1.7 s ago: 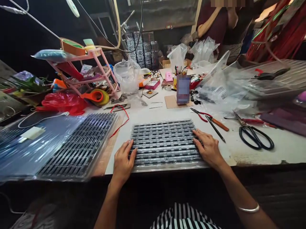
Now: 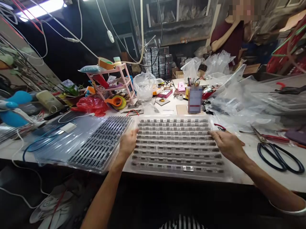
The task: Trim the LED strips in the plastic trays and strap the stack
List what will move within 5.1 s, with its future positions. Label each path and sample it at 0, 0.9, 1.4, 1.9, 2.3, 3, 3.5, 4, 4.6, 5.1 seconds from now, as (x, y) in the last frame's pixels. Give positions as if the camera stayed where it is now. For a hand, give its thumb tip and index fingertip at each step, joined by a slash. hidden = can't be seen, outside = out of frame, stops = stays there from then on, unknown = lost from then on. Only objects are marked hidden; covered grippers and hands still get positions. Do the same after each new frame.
clear ribbed plastic tray: (175, 146) (173, 146) (179, 140) (226, 95) (210, 109) (213, 108) (216, 111) (211, 103) (205, 100) (175, 143)
left hand: (137, 130)/(138, 136) (137, 149)/(139, 145) unknown
right hand: (209, 131)/(211, 138) (207, 147)/(207, 141) (212, 136)/(213, 126) (236, 145)/(235, 142) (235, 147)/(233, 141) (235, 146)/(233, 141) (234, 146)/(236, 142) (236, 144)/(234, 141) (237, 143)/(234, 140) (203, 140)/(203, 134)

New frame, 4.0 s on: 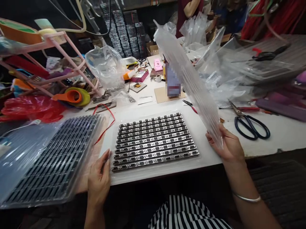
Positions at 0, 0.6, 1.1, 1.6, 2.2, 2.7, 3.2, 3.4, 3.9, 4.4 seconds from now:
set of black LED strips: (153, 141) (153, 141) (153, 141) (153, 141) (153, 141) (153, 141) (157, 169) (158, 172) (156, 155) (158, 144)
clear ribbed plastic tray: (190, 83) (184, 80) (153, 142) (155, 144) (153, 143) (152, 142) (157, 170) (159, 174) (156, 156) (159, 148)
clear ribbed plastic tray: (153, 143) (153, 143) hidden hidden hidden hidden hidden hidden hidden (159, 142)
left hand: (110, 160)/(109, 151) (113, 159)/(110, 150) (80, 168)/(100, 151) (109, 164)/(111, 152) (113, 159)/(113, 147) (119, 158)/(114, 144) (115, 196)/(112, 180) (110, 194)/(112, 179) (92, 170)/(100, 156) unknown
right hand: (217, 125)/(215, 122) (218, 124)/(215, 121) (185, 131)/(185, 122) (192, 128)/(192, 122) (186, 124)/(180, 120) (187, 126)/(177, 118) (201, 150)/(187, 140) (209, 162)/(191, 148) (205, 142)/(195, 135) (180, 119)/(188, 128)

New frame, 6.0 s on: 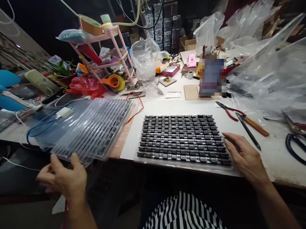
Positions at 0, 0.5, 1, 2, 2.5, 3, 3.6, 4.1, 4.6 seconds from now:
clear ribbed plastic tray: (88, 129) (95, 128) stops
left hand: (81, 153)/(63, 152) (149, 158)/(137, 137) (139, 135)/(136, 125) (149, 123)/(146, 113) (170, 145)/(167, 124) (179, 149)/(177, 127) (179, 148)/(174, 125) (146, 155)/(133, 133) (146, 156)/(132, 136)
right hand: (226, 141)/(222, 133) (225, 142)/(223, 135) (235, 118)/(230, 114) (233, 107)/(231, 110) (242, 109)/(240, 112) (236, 113)/(238, 117) (231, 116)/(234, 118) (215, 114)/(214, 117) unknown

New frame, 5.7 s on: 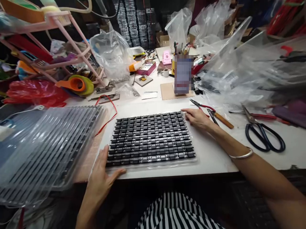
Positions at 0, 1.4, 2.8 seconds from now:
set of black LED strips: (151, 138) (153, 138) (147, 152)
left hand: (122, 164)/(106, 145) (124, 163)/(103, 145) (114, 171)/(106, 156)
right hand: (186, 113)/(180, 111) (184, 114)/(181, 111) (194, 141)/(195, 131)

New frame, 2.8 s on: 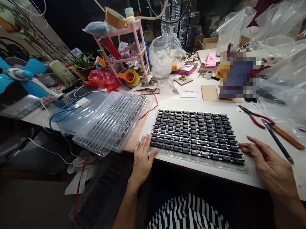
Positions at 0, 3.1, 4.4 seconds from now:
clear ribbed plastic tray: (110, 121) (195, 143) (187, 137)
left hand: (156, 150)/(152, 135) (149, 136)/(147, 130) (100, 149)/(105, 144)
right hand: (247, 145)/(246, 137) (249, 146)/(246, 137) (223, 158)/(217, 137)

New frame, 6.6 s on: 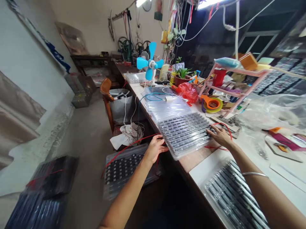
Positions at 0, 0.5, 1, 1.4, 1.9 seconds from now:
covered plastic tray of LED strips: (185, 132) (182, 131) (182, 133) (187, 131) (194, 135)
left hand: (166, 139)/(163, 137) (172, 138)/(168, 135) (163, 139)/(162, 133) (170, 136)/(169, 135) (172, 143)/(164, 143)

